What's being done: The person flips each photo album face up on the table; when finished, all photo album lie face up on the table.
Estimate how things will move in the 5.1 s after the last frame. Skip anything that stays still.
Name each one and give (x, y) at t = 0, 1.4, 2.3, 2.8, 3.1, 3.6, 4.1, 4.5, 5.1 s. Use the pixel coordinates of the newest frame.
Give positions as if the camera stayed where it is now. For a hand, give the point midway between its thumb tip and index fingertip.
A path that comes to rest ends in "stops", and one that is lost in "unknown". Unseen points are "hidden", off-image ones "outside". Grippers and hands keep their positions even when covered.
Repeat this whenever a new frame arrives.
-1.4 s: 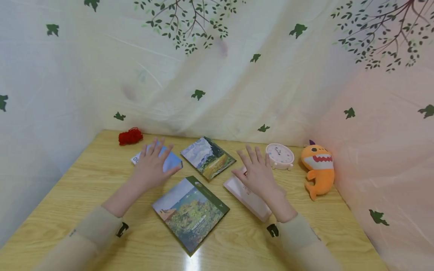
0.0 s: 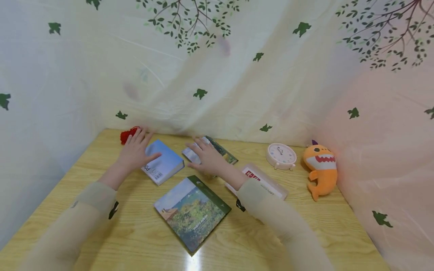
blue Polaroid photo album: (159, 162) (159, 161) (160, 162) (162, 161) (164, 160) (168, 154) (168, 151) (166, 152) (162, 155)
right hand: (188, 154) (179, 160) (179, 164) (179, 159) (178, 158) (178, 154) (178, 155) (174, 158) (172, 161)

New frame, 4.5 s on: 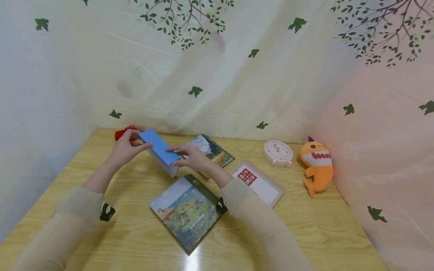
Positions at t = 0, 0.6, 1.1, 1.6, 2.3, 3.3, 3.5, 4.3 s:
blue Polaroid photo album: (160, 151) (157, 154) (152, 159) (156, 163) stops
left hand: (147, 139) (144, 145) (143, 148) (144, 153) (143, 156) (142, 157) (146, 152) (183, 141)
right hand: (170, 158) (167, 160) (167, 165) (171, 169) (174, 170) (173, 165) (175, 162) (217, 151)

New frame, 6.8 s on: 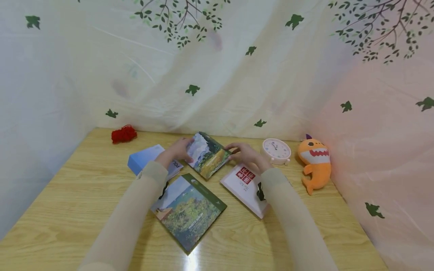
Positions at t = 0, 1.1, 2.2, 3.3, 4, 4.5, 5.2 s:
photo album with wheat field and clouds cover: (207, 155) (209, 154) (209, 148) (201, 149) (195, 151) (192, 153) (197, 151)
left hand: (194, 149) (198, 141) (198, 131) (186, 133) (180, 137) (179, 138) (185, 138)
right hand: (226, 154) (225, 149) (221, 149) (211, 152) (203, 157) (199, 160) (211, 160)

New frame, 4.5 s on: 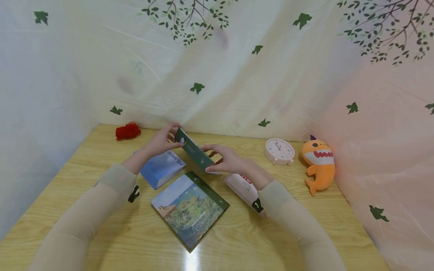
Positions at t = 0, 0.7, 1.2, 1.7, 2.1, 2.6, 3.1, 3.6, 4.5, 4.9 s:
photo album with wheat field and clouds cover: (196, 151) (201, 150) (205, 151) (206, 152) stops
left hand: (183, 136) (189, 136) (191, 143) (189, 147) (190, 149) (190, 146) (189, 147) (190, 147) (193, 177) (191, 182)
right hand: (204, 159) (214, 159) (216, 162) (216, 163) (215, 163) (214, 164) (214, 165) (217, 166) (217, 202) (218, 207)

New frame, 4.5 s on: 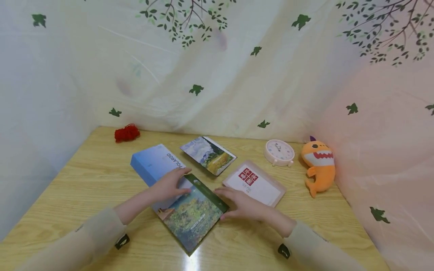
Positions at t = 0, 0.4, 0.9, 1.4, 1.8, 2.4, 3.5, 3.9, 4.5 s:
green photo album with flower garden cover: (190, 212) (190, 212) (190, 213) (190, 212) (191, 213) (193, 212) (203, 202) (211, 198) (208, 197)
left hand: (192, 179) (190, 184) (190, 185) (189, 183) (189, 182) (190, 178) (191, 172) (194, 170) (191, 169)
right hand: (216, 205) (217, 209) (216, 208) (217, 207) (217, 208) (218, 209) (223, 205) (224, 205) (219, 215)

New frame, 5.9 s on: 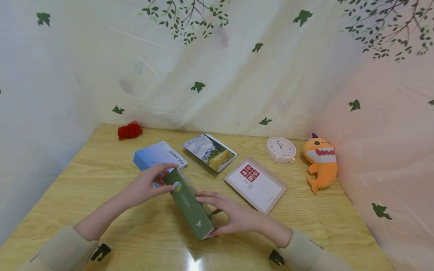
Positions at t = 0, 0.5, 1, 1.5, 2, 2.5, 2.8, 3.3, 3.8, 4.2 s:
green photo album with flower garden cover: (191, 204) (196, 208) (199, 208) (198, 207) (198, 207) (198, 206) (196, 210) stops
left hand: (178, 177) (176, 186) (178, 193) (180, 196) (180, 198) (181, 196) (179, 197) (179, 202) (193, 189) (218, 181)
right hand: (204, 217) (208, 220) (213, 219) (214, 218) (213, 219) (212, 219) (210, 221) (209, 225) (230, 205) (251, 189)

